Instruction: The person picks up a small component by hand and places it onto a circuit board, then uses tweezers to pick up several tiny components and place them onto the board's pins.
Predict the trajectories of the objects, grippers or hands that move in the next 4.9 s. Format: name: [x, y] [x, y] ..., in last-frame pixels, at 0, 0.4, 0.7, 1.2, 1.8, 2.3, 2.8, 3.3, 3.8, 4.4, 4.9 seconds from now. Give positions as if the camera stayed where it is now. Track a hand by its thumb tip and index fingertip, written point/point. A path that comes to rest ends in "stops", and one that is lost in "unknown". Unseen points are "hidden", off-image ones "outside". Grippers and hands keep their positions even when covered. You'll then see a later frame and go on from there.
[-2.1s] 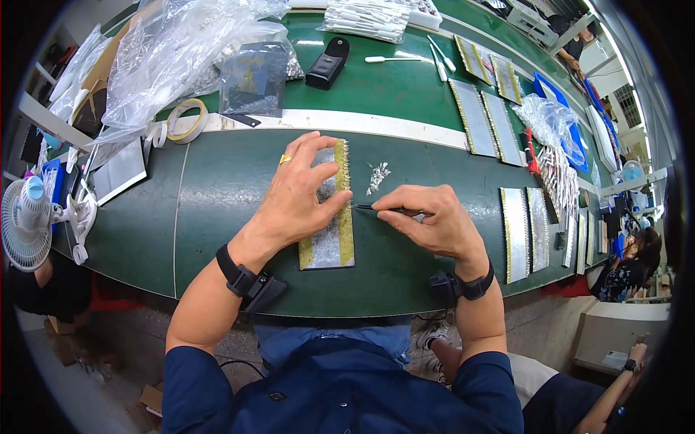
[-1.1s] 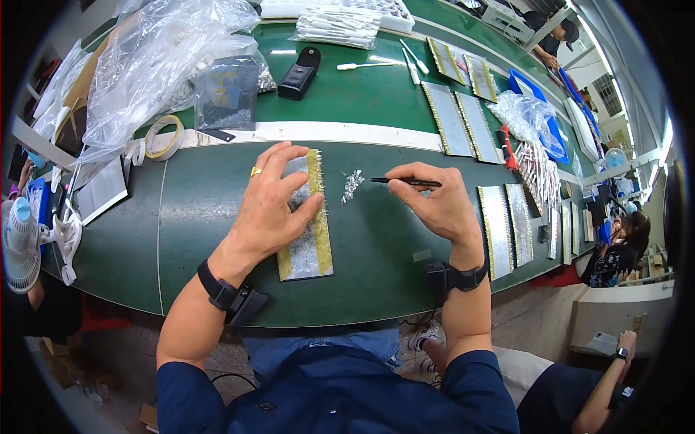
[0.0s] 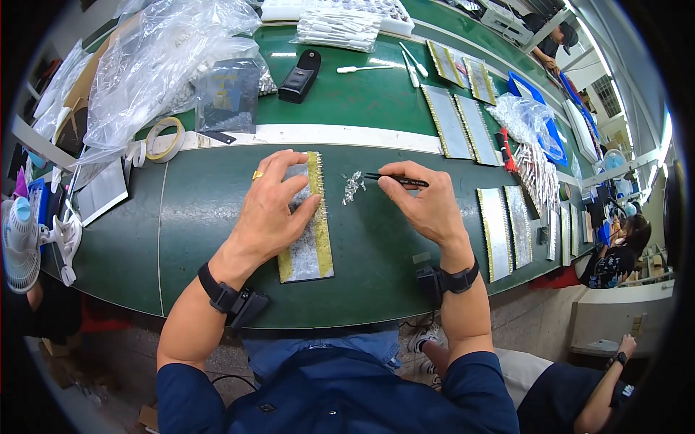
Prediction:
black tweezers: [395, 179] [394, 177] [397, 176] [393, 175] [395, 174] [394, 180] [369, 218] [364, 219] [398, 189] [394, 177] [399, 176]
left hand: [313, 201]/[300, 191] [313, 202]/[304, 188] [313, 201]/[305, 188] [313, 201]/[305, 188] [314, 202]/[305, 188] [312, 202]/[304, 189] [317, 210]/[306, 192] [321, 216]/[304, 199] [320, 217]/[308, 197] [318, 208]/[307, 193] [317, 208]/[305, 195]
right hand: [383, 181]/[383, 171] [382, 177]/[384, 170] [383, 176]/[384, 168] [379, 176]/[380, 167] [382, 172]/[383, 166] [382, 180]/[381, 172] [363, 225]/[357, 217] [361, 228]/[355, 219] [381, 193]/[379, 185] [381, 176]/[380, 173] [386, 174]/[385, 169]

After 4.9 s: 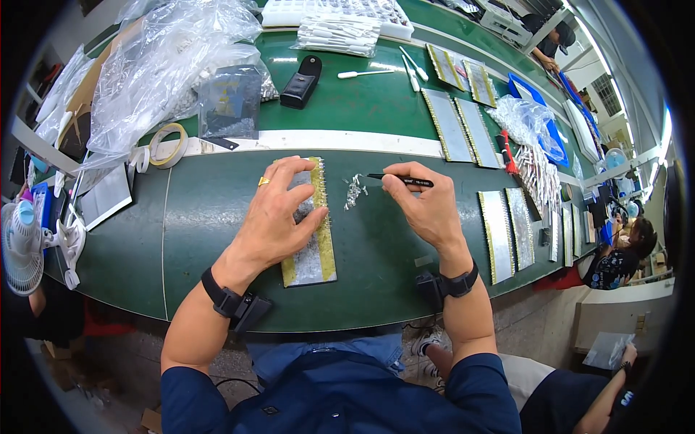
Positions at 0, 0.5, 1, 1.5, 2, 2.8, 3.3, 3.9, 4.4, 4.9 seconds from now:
black tweezers: [400, 180] [396, 183] [370, 233] [366, 241] [362, 239] [389, 206] [397, 192] [401, 187] [405, 186] [395, 186]
right hand: [387, 178]/[386, 173] [383, 182]/[383, 174] [365, 237]/[359, 228] [361, 248]/[354, 241] [357, 245]/[349, 237] [376, 210]/[375, 201] [386, 193]/[385, 186] [388, 189]/[389, 182] [391, 186]/[392, 178] [382, 186]/[384, 181]

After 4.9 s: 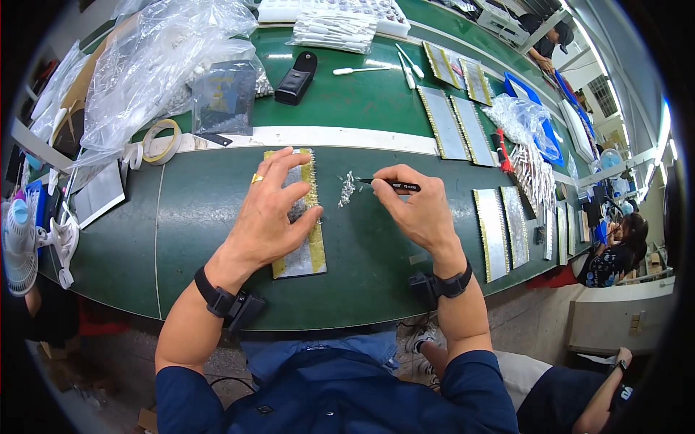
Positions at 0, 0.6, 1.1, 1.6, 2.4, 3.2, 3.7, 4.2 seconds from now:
black tweezers: [390, 183] [395, 179] [394, 179] [388, 181] [391, 181] [369, 229] [362, 231] hidden
right hand: [377, 183]/[379, 178] [382, 180]/[383, 175] [382, 179]/[382, 173] [376, 182]/[376, 173] [377, 182]/[377, 173] [365, 235]/[360, 226] [356, 238]/[353, 230] unknown

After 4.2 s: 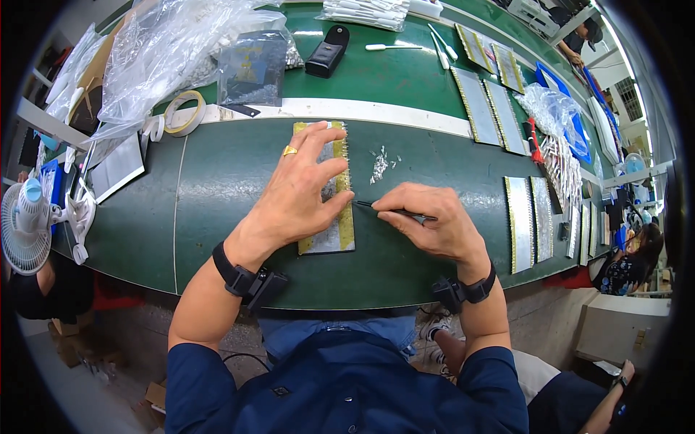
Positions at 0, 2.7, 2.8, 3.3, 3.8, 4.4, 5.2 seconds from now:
black tweezers: hidden [443, 171] [442, 172] [435, 175] [438, 171] [438, 169] [386, 231]

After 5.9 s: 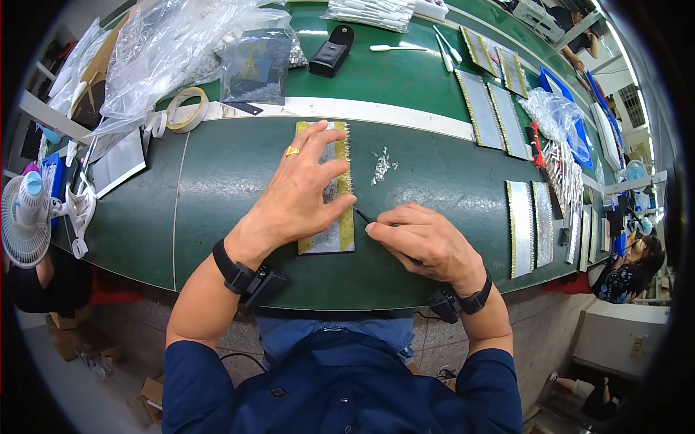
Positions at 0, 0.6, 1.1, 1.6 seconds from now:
black tweezers: [384, 233] [439, 180] [432, 180] [429, 177]
right hand: [383, 242]/[372, 230] [425, 179]/[425, 171] [420, 180]/[420, 169] [418, 178]/[417, 168]

